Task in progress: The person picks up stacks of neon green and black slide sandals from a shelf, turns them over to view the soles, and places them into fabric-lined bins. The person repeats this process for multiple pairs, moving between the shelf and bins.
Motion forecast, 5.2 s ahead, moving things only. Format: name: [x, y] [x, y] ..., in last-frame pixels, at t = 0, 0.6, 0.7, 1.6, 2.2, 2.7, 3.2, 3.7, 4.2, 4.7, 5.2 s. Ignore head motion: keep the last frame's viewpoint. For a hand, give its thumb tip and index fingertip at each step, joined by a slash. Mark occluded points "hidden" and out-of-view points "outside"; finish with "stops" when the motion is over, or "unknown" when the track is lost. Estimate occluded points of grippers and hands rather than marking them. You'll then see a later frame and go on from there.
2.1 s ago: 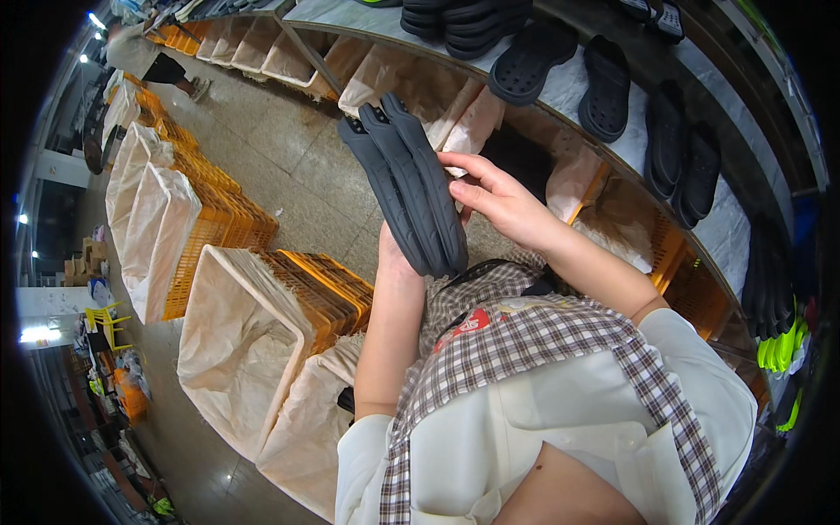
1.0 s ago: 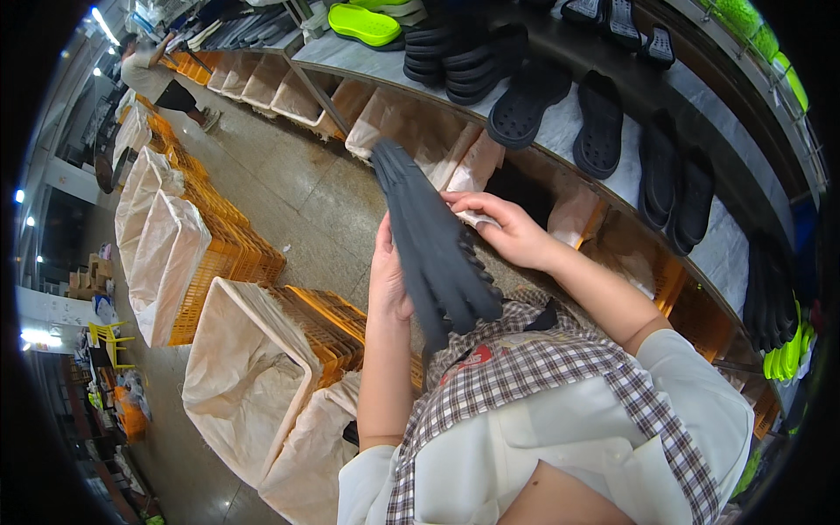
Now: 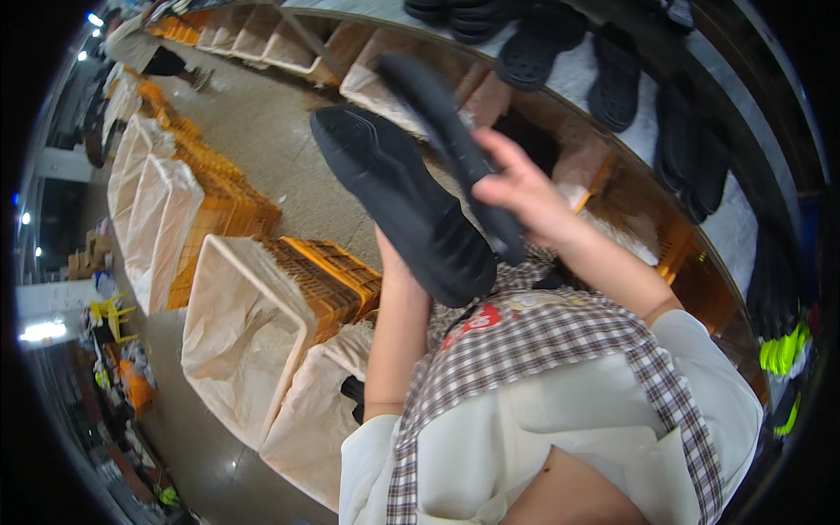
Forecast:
stack of black sandal soles: [413, 199] [421, 201] [424, 198] [425, 218] [457, 195] [402, 243] [454, 238] [465, 296] [256, 337] [284, 315] [283, 313]
pair of black sandal soles: [709, 168] [709, 168] [709, 168] [709, 168] [689, 147] [450, 201] [472, 221] [453, 270] [242, 325] [283, 300] hidden
left hand: [384, 179]/[403, 156] [364, 192]/[388, 151] [369, 193]/[391, 148] [416, 185]/[452, 172] [452, 164]/[491, 145] [414, 223]/[439, 204] [418, 220]/[337, 223] [423, 338]/[404, 304] [257, 350]/[248, 355] [304, 318]/[285, 325] [296, 321]/[281, 327]
right hand: [483, 175]/[468, 128] [530, 153]/[492, 160] [532, 154]/[497, 160] [716, 187]/[737, 190] [674, 242]/[702, 201] [507, 280]/[493, 210] [434, 183]/[421, 205] [391, 281]/[397, 287] [361, 240]/[366, 239] [424, 250]/[430, 242] [383, 237]/[388, 226]

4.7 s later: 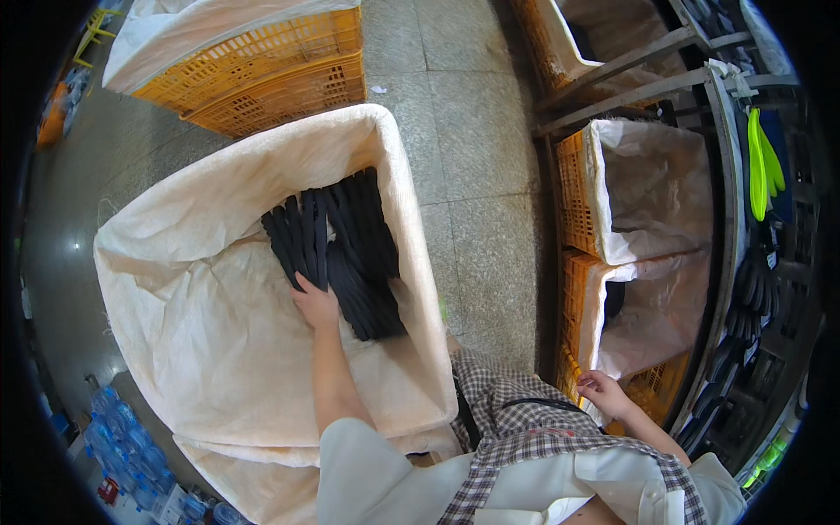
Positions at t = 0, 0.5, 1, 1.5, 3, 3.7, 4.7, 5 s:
stack of black sandal soles: [289, 243] [287, 238] hidden hidden [415, 367] stops
stack of black sandal soles: [749, 357] [749, 357] [749, 357] hidden [685, 362] [663, 383] [632, 403] [624, 398]
left hand: [327, 284]/[293, 273] [314, 279]/[281, 264] [497, 320]/[443, 298] [645, 384]/[653, 363] [713, 399]/[711, 375] [678, 433]/[685, 410] [656, 444]/[672, 430] [652, 449]/[671, 427]
right hand: [579, 391]/[580, 381] [585, 374]/[587, 360] [738, 387]/[743, 387] [720, 358]/[720, 359] [661, 467]/[699, 440] [667, 481]/[703, 434] [705, 456]/[709, 433] [703, 441]/[703, 426]

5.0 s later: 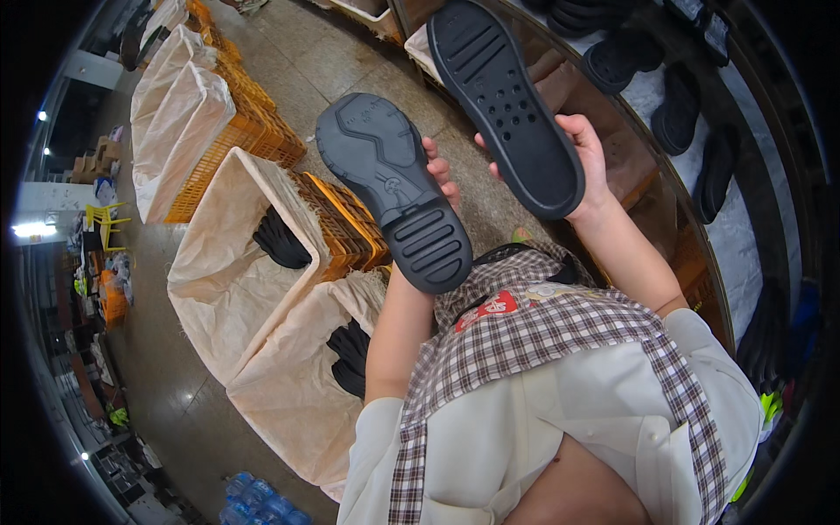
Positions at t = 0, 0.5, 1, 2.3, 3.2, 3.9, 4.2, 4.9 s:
stack of black sandal soles: [427, 171] [439, 160] [425, 162] [430, 170] [505, 155] [553, 119] [491, 162] [207, 255]
pair of black sandal soles: [715, 173] [715, 173] [715, 173] [715, 173] [715, 173] [589, 96] [523, 138] [227, 257]
left hand: [381, 170]/[424, 140] [385, 153]/[414, 131] [376, 155]/[401, 129] [377, 160]/[419, 126] [446, 157]/[480, 149] [496, 114]/[535, 107] [458, 151]/[490, 137] [213, 263]/[197, 279]
right hand: [554, 118]/[500, 104] [532, 157]/[485, 127] [517, 162]/[490, 119] [562, 133]/[524, 105] [717, 184]/[739, 192] [638, 207]/[657, 147] [590, 204]/[564, 134] [413, 174]/[392, 151]

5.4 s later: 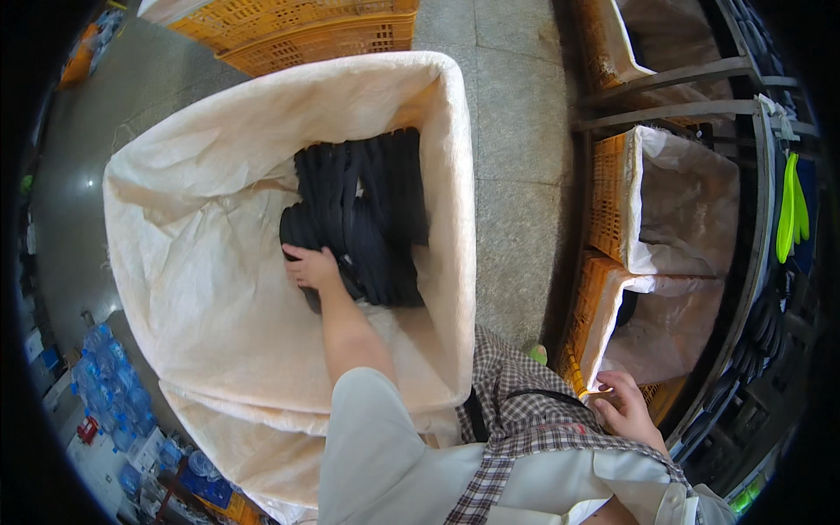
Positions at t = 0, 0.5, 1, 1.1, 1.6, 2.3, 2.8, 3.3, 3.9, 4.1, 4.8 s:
stack of black sandal soles: [304, 249] [304, 242] hidden hidden hidden [358, 309] stops
stack of thick black sandal soles: [758, 367] [758, 367] [758, 367] [758, 367] [752, 384] [740, 412] [711, 450] [690, 477] [688, 469] [688, 456] [690, 457]
left hand: [321, 249]/[279, 246] [310, 243]/[288, 227] [548, 237]/[517, 178] [642, 327]/[645, 286] [615, 426]/[633, 410] [624, 422]/[639, 402] [705, 429]/[707, 391] [676, 436]/[683, 405] [676, 442]/[684, 407] [675, 444]/[681, 404] [660, 447]/[679, 420]
right hand: [597, 406]/[600, 381] [615, 393]/[618, 375] [731, 412]/[736, 410] [730, 408]/[734, 407] [740, 365]/[738, 359] [716, 426]/[717, 421] [660, 472]/[698, 447] [623, 515]/[690, 482] [671, 502]/[695, 449] [678, 475]/[695, 432] [658, 468]/[688, 439]

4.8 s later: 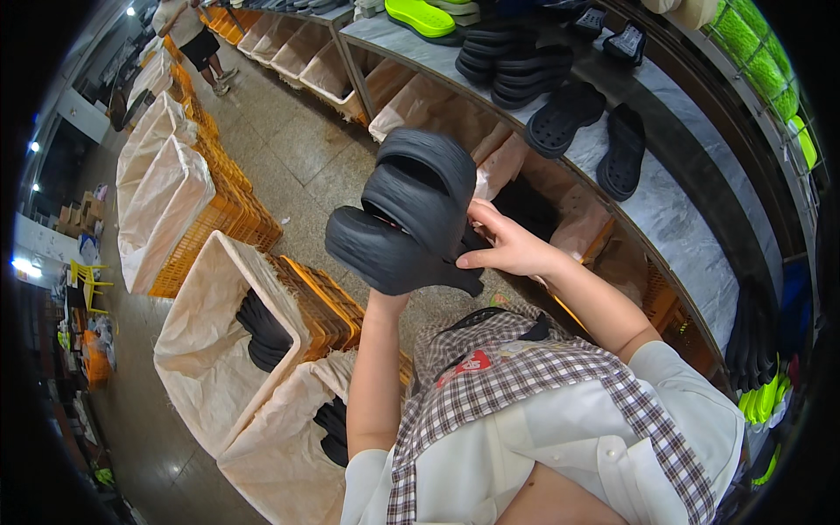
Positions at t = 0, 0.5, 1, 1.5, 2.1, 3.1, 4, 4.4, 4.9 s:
stack of thick black sandal soles: [409, 217] [420, 228] [409, 242] [402, 245] [503, 195] [635, 151] stops
stack of thick black sandal soles: [625, 45] [625, 45] [625, 45] [625, 45] [625, 45] [625, 45] [625, 45] [623, 56] [628, 71]
left hand: [411, 250]/[400, 219] [396, 243]/[410, 225] [387, 253]/[409, 231] [400, 262]/[398, 229] [499, 231]/[456, 185] [431, 375]/[434, 361] [480, 360]/[473, 338] [517, 356]/[502, 340] [516, 361]/[517, 347]
right hand: [461, 263]/[447, 208] [474, 228]/[449, 215] [470, 250]/[450, 220] [472, 280]/[446, 237] [522, 238]/[529, 186] [649, 138]/[639, 147] [646, 78]/[646, 84] [625, 65]/[624, 73] [640, 85]/[640, 89]

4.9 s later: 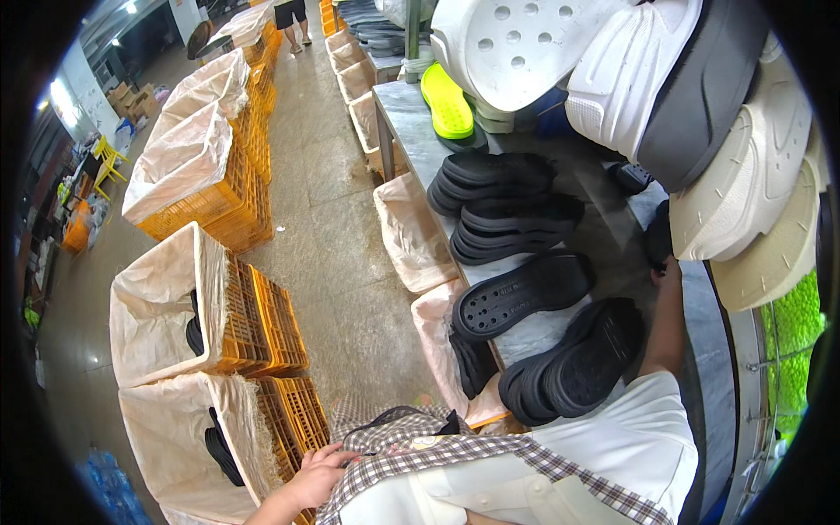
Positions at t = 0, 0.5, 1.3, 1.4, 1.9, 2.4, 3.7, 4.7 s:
stack of thick black sandal soles: [660, 236] [677, 239] [259, 316] [245, 312] [232, 336] [246, 337] [253, 358] [312, 370]
left hand: [346, 482]/[359, 472] [332, 485]/[344, 472] [261, 295]/[277, 271] [247, 295]/[261, 270] [240, 318]/[263, 300] [265, 332]/[270, 306] [264, 346]/[288, 338] [299, 350]/[323, 320]
right hand: [667, 255]/[665, 258] [691, 263]/[683, 263] [320, 401]/[342, 347] [295, 405]/[320, 351] [256, 384]/[285, 327] [263, 395]/[289, 337] [289, 403]/[296, 355] [345, 409]/[339, 367]

